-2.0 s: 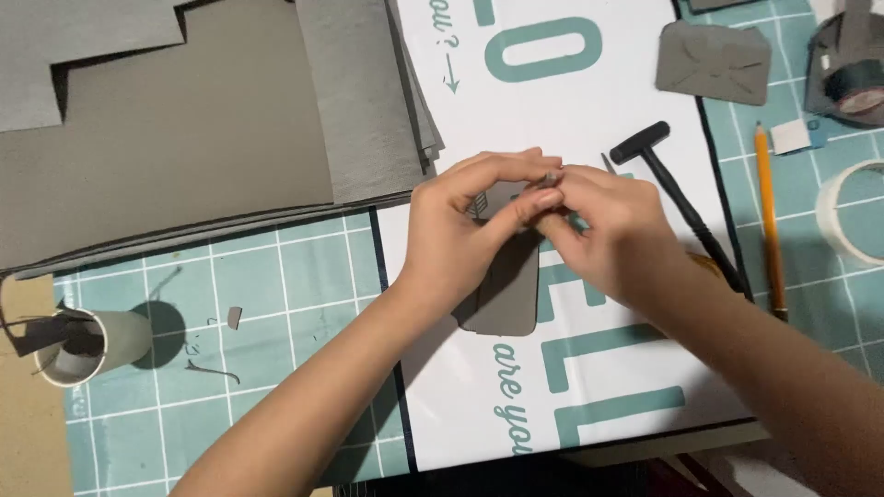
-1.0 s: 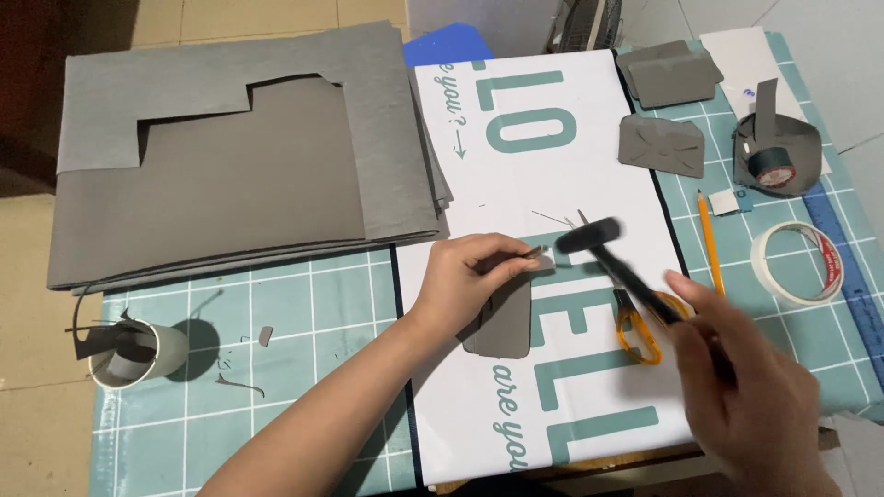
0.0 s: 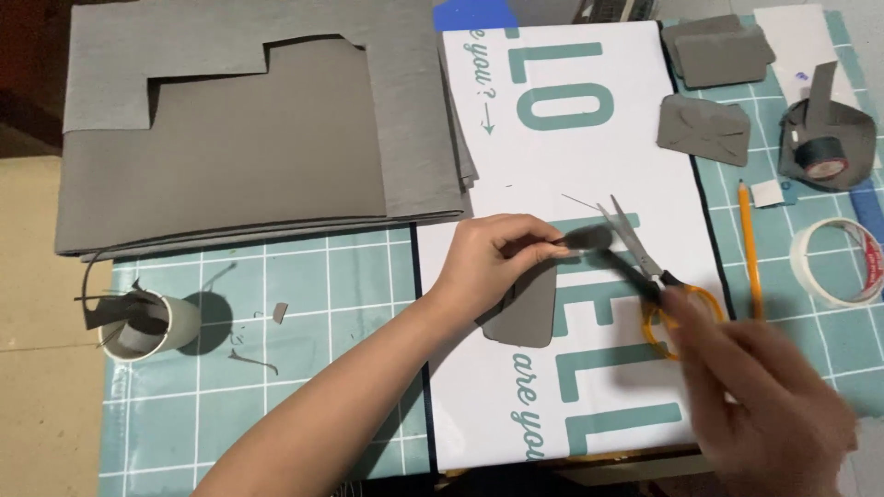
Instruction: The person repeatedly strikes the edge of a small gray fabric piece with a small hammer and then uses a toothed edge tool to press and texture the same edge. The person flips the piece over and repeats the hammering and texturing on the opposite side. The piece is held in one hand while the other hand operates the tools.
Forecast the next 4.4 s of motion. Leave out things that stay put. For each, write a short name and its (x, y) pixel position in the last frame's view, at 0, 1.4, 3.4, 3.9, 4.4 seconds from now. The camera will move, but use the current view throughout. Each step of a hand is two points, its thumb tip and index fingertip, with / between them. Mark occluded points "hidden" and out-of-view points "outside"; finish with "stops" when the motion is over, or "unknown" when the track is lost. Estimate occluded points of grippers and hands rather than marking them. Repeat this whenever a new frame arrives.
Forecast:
small black hammer: (635, 276) (634, 265) hidden (623, 272) (738, 304)
right hand: (680, 320)/(678, 300) (660, 335)/(661, 295) unknown

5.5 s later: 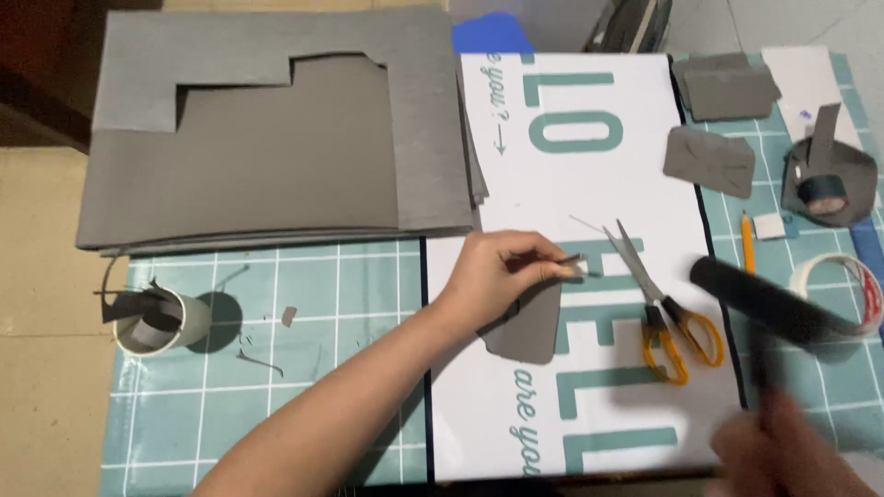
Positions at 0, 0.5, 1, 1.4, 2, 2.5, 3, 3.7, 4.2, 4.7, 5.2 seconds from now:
small black hammer: (767, 353) (629, 303) (669, 330) (736, 364) (706, 335) (716, 374) (653, 323) (633, 303) (705, 306) (662, 302) (622, 299)
right hand: (719, 396)/(688, 374) (701, 425)/(681, 379) (651, 409)/(651, 353) (692, 385)/(663, 358) (716, 394)/(688, 360) (700, 420)/(720, 372) (682, 411)/(675, 345) (692, 365)/(664, 334) (707, 409)/(696, 368) unknown

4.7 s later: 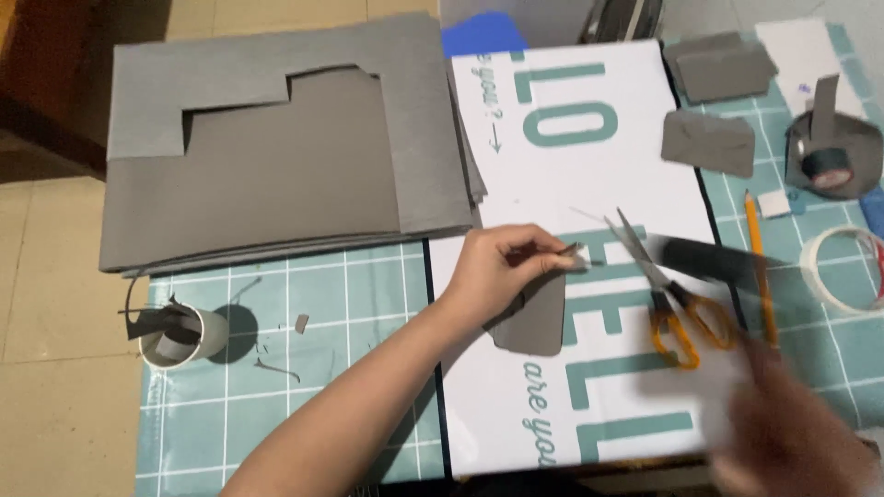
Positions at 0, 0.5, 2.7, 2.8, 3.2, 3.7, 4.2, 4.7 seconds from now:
small black hammer: (669, 286) (629, 285) (708, 315) (716, 323) (629, 321) (694, 295) (667, 288) (751, 277)

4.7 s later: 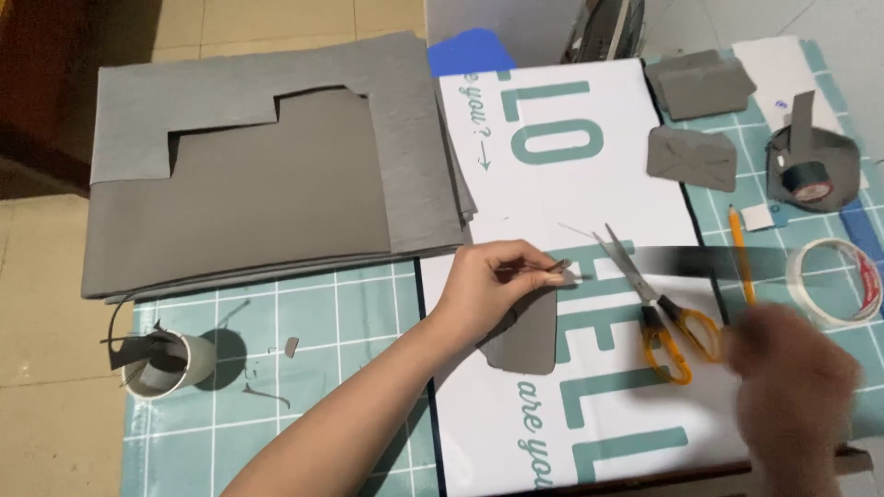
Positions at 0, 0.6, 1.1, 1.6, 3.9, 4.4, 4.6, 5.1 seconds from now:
small black hammer: (732, 287) (798, 313) (756, 307) (646, 304) (666, 318) (680, 315) (633, 301) (645, 300)
right hand: (765, 322)/(747, 365) (779, 328)/(775, 369) (750, 342)/(762, 358) (701, 364)/(702, 305) (719, 395)/(705, 377) (741, 397)/(709, 375) (702, 373)/(700, 365) (694, 377)/(686, 330)

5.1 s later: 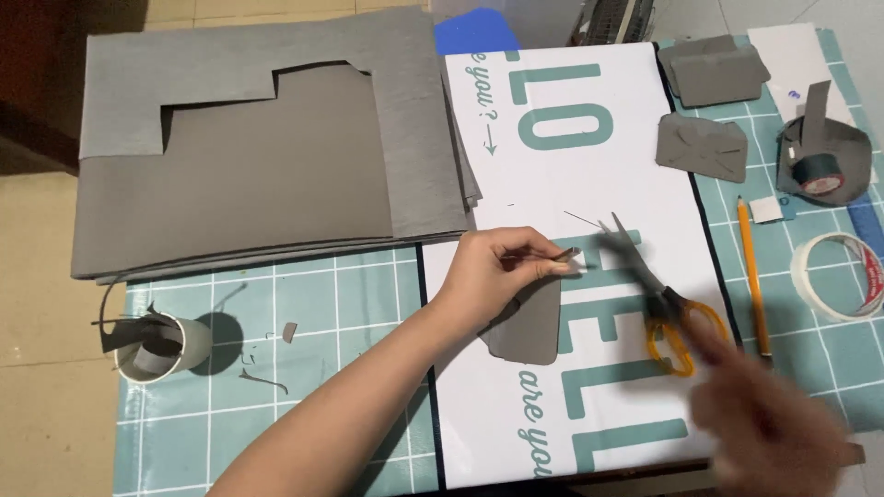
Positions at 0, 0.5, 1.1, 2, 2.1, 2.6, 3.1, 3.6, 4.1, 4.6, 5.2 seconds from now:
small black hammer: (656, 287) (718, 245) (703, 245) stops
toothed metal stitching chisel: (564, 255) (555, 249) (562, 257) (560, 249) (563, 242) (561, 218) (558, 212) (567, 190) (621, 275) (605, 283) (571, 275)
gray fabric piece with pointed ears: (526, 315) (523, 309) (527, 310) (523, 305) (523, 305) (524, 303) (522, 304) (523, 303) (522, 295) (521, 293) (523, 288)
left hand: (560, 265)/(559, 263) (558, 263)/(554, 257) (563, 267)/(558, 261) (578, 357)/(557, 294) (578, 357)/(559, 293) (574, 358)/(557, 292) (569, 361)/(556, 292) (568, 355)/(557, 291) (536, 315)/(553, 283) (530, 321)/(541, 287) (546, 318)/(546, 281)
right hand: (703, 365)/(697, 318) (739, 283)/(754, 279) (555, 273)/(561, 238) (542, 257)/(546, 249) (544, 253)/(549, 249) (545, 236)/(553, 230) (543, 228)/(548, 228) (558, 193)/(557, 196) (605, 280)/(602, 283) (595, 283)/(585, 289) (557, 278)/(561, 269)

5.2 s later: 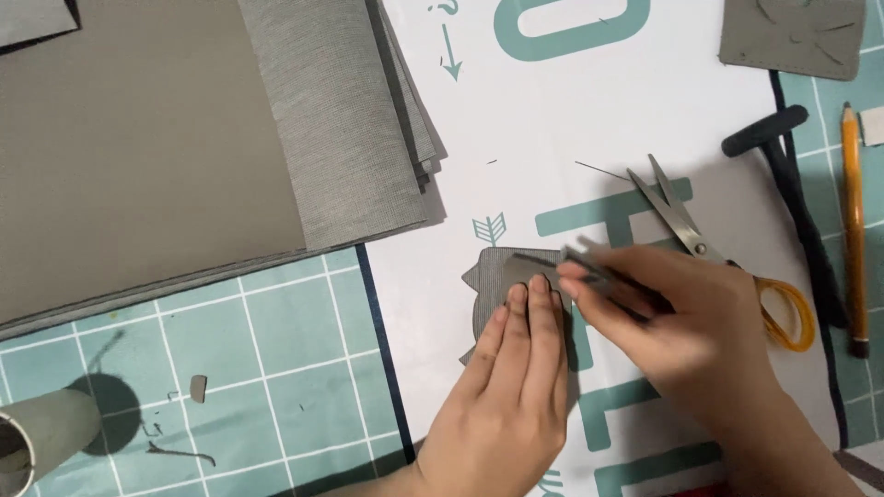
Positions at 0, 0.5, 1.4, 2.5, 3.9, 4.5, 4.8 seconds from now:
toothed metal stitching chisel: (594, 276) (590, 302) (606, 278) (605, 266) (684, 203) (656, 186) (624, 203)
left hand: (560, 370)/(556, 298) (553, 352)/(552, 290) (554, 324)/(549, 306) (559, 348)/(561, 288) (555, 365)/(573, 293) (560, 360)/(571, 290) (558, 357)/(572, 289)
right hand: (572, 282)/(577, 268) (592, 299)/(578, 284) (582, 275)/(578, 255) (581, 276)/(591, 257) (687, 187)/(641, 225) (624, 205)/(627, 200) (607, 215)/(594, 221)

